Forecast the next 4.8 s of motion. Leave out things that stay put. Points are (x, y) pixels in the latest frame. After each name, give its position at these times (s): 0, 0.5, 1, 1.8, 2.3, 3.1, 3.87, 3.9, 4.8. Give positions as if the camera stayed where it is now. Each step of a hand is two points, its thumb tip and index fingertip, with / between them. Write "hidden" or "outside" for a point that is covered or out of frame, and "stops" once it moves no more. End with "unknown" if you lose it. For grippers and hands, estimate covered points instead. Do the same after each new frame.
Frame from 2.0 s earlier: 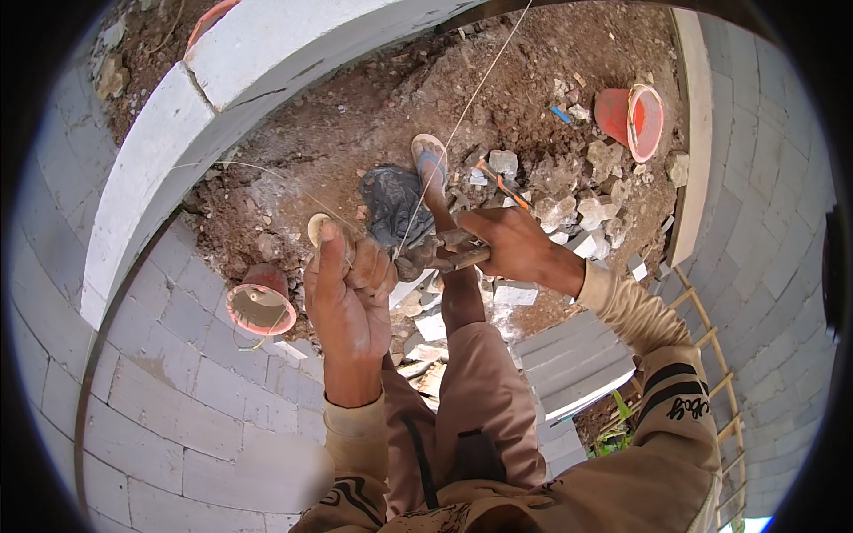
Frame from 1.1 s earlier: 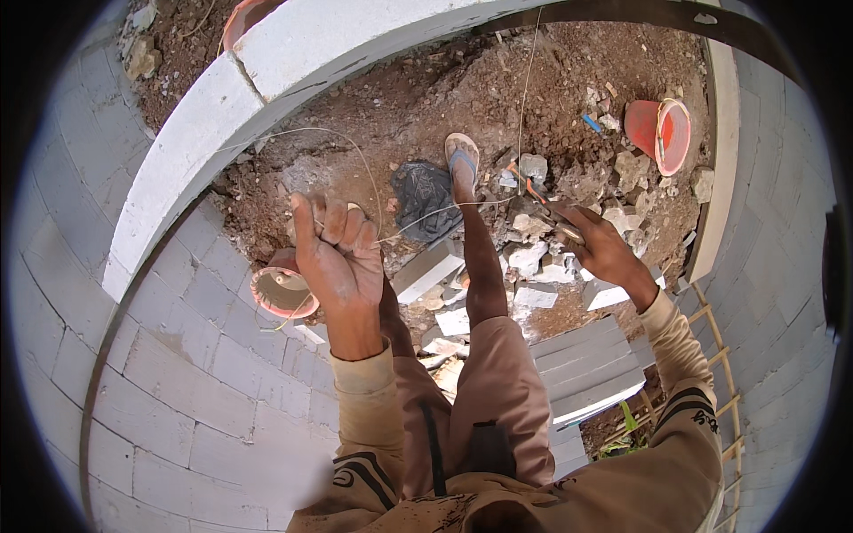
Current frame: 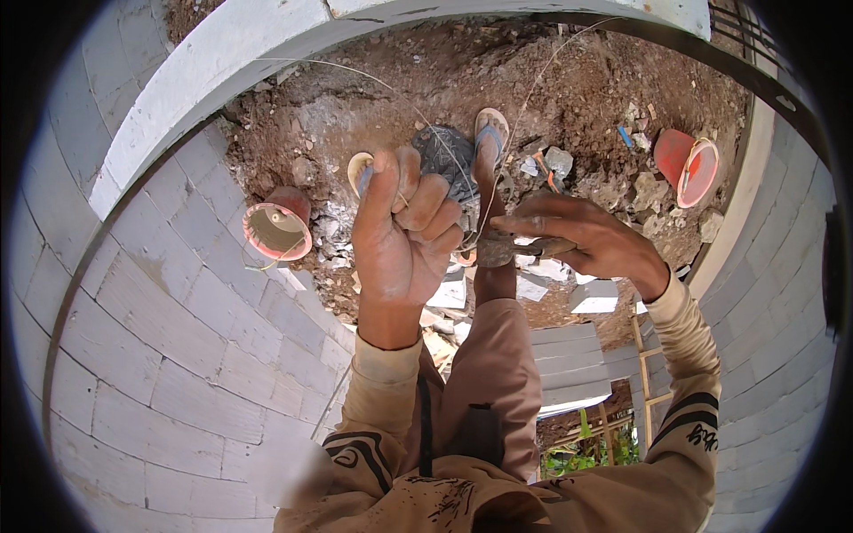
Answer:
metal pliers: (517, 249) (519, 249) (514, 247) (512, 250) (506, 247) (506, 264) (563, 210) (565, 211) (604, 181)
thin white string: (461, 245) (462, 244) (448, 239) (452, 249) (445, 245) (452, 256) (441, 262) (416, 233) (407, 188)
left hand: (371, 151)/(397, 196) (383, 152)/(407, 197) (398, 175)/(421, 210) (373, 168)/(410, 200) (370, 166)/(396, 201) (369, 196)/(398, 195) (322, 236)/(371, 274) (310, 224)/(353, 257) (385, 181)/(400, 182)
right hand: (553, 250)/(505, 218) (557, 254)/(507, 218) (551, 259)/(504, 220) (549, 262)/(509, 225) (549, 262)/(500, 220) (534, 261)/(534, 228) (562, 235)/(561, 213) (568, 230)/(567, 209) (607, 187)/(622, 176)

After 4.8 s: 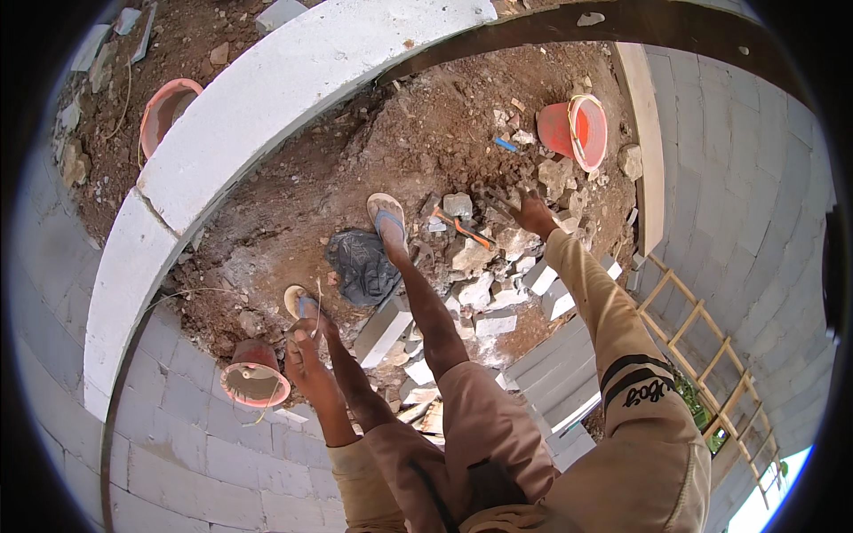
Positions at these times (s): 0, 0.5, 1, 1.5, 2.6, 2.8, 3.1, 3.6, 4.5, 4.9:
metal pliers: (504, 201) (468, 62) (452, 62) hidden hidden hidden hidden hidden hidden hidden
thin white string: (317, 326) (334, 321) (350, 321) (355, 315) outside hidden outside outside hidden hidden
left hand: (297, 331)/(311, 323) (315, 329)/(328, 325) (330, 329)/(340, 325) (337, 319)/(350, 320) outside outside outside outside unknown
right hand: (509, 206)/(518, 185) (478, 32)/(461, 33) (437, 27)/(434, 27) (439, 56)/(435, 52) (518, 468)/(519, 456) outside outside outside unknown

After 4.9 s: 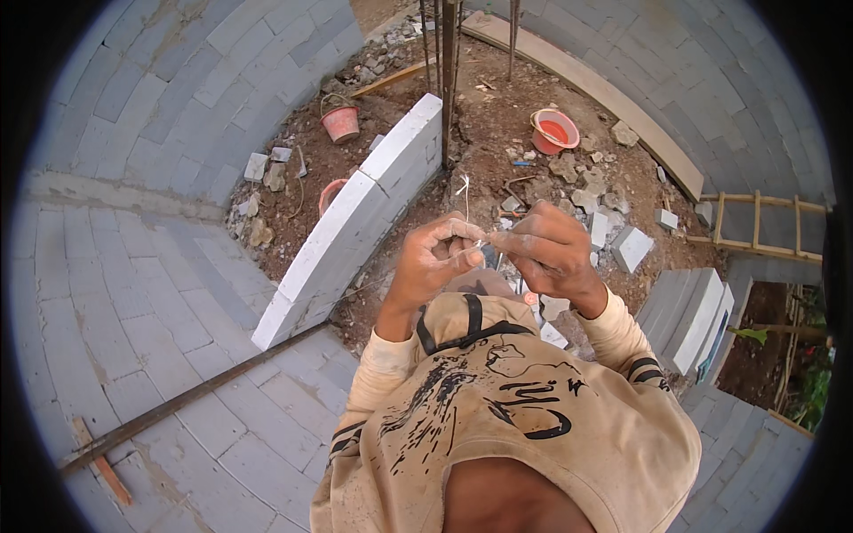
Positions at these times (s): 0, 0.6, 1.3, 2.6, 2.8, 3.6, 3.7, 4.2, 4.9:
thin white string: (473, 237) (467, 247) (440, 225) (448, 229) (447, 228) (429, 230) (430, 227) (438, 237) (434, 308)
left hand: (478, 252)/(476, 244) (471, 253)/(463, 250) (438, 237)/(431, 237) (453, 240)/(444, 241) (440, 238)/(438, 240) (425, 240)/(415, 241) (431, 243)/(418, 243) (442, 259)/(431, 252) (431, 323)/(430, 317)
right hand: (512, 252)/(499, 239) (501, 267)/(491, 254) (465, 279)/(474, 264) (458, 251)/(453, 250) (455, 253)/(449, 252) (444, 259)/(444, 249) (450, 260)/(452, 249) (464, 281)/(464, 269) (461, 331)/(451, 320)

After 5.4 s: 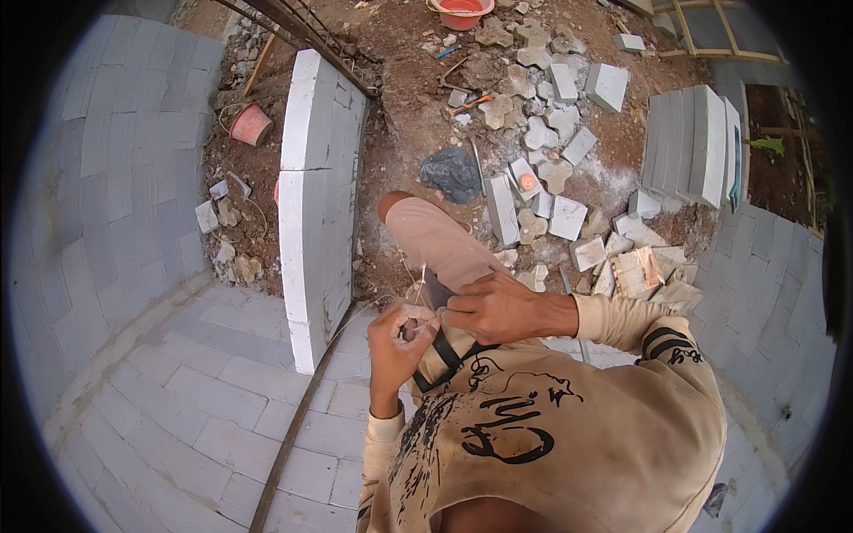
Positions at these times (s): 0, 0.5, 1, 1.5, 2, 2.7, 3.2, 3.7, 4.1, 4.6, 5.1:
thin white string: (426, 306) (432, 289) (420, 284) (406, 285) (401, 291) (387, 310) (384, 311) (349, 305) (321, 296) (384, 221) (430, 186)
left hand: (432, 321)/(429, 316) (431, 303)/(432, 302) (423, 299)/(417, 292) (416, 303)/(407, 298) (398, 309)/(403, 303) (374, 327)/(386, 313) (391, 331)/(388, 307) (356, 316)/(347, 305) (340, 296)/(323, 297) (395, 236)/(388, 235) (428, 225)/(425, 213)
right hand: (474, 327)/(455, 316) (470, 314)/(452, 301) (443, 290)/(442, 292) (457, 290)/(446, 286) (466, 297)/(439, 297) (417, 322)/(413, 322) (423, 316)/(420, 321) (386, 310)/(374, 303) (381, 294)/(368, 286) (429, 227)/(427, 213) (491, 187)/(491, 184)

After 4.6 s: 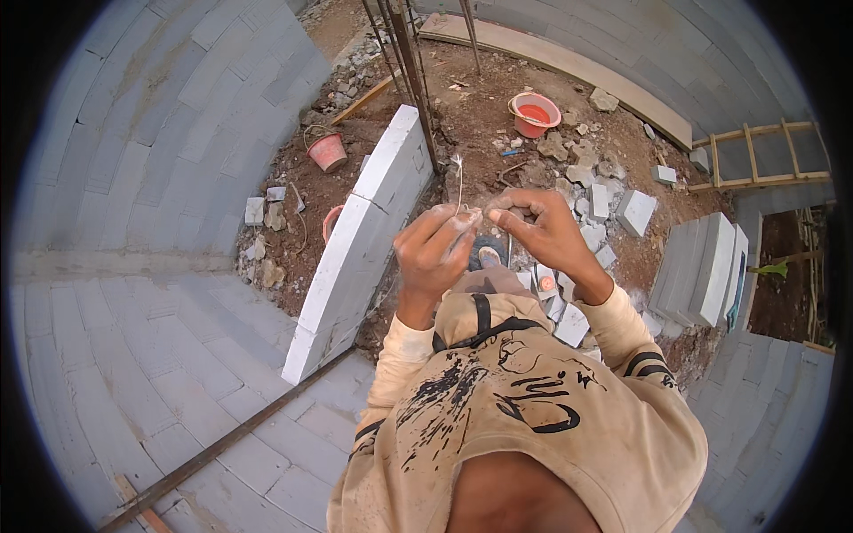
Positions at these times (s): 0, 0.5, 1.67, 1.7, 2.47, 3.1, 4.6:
thin white string: (468, 208) (494, 210) (468, 223) (468, 223) (483, 228) (447, 232) (426, 266)
left hand: (469, 222)/(469, 214) (489, 227)/(492, 216) (449, 215)/(461, 228) (449, 215)/(460, 228) (475, 223)/(478, 230) (433, 233)/(447, 237) (418, 261)/(423, 262)
right hand: (495, 219)/(494, 214) (529, 232)/(530, 229) (480, 243)/(472, 231) (481, 244)/(473, 232) (489, 234)/(489, 233) (461, 229)/(459, 233) (436, 272)/(436, 259)

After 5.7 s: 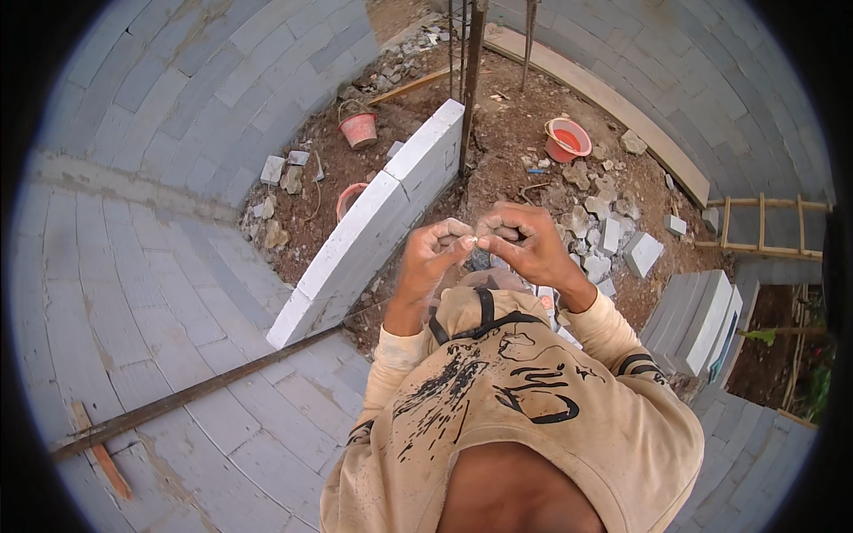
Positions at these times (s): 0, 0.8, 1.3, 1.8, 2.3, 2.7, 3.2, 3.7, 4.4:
thin white string: (475, 240) (480, 227) (464, 210) (466, 209) (465, 211) (467, 205) (474, 206) (467, 212) (460, 229)
left hand: (470, 241)/(472, 238) (474, 230)/(476, 231) (455, 211)/(458, 209) (456, 212)/(456, 209) (454, 213)/(452, 210) (460, 207)/(457, 204) (465, 208)/(459, 203) (458, 208)/(449, 206) (450, 221)/(443, 210)
right hand: (481, 245)/(481, 230) (491, 231)/(495, 215) (492, 221)/(494, 216) (481, 226)/(488, 218) (482, 223)/(487, 213) (484, 217)/(487, 208) (485, 215)/(488, 208) (481, 223)/(478, 209) (530, 222)/(520, 207)

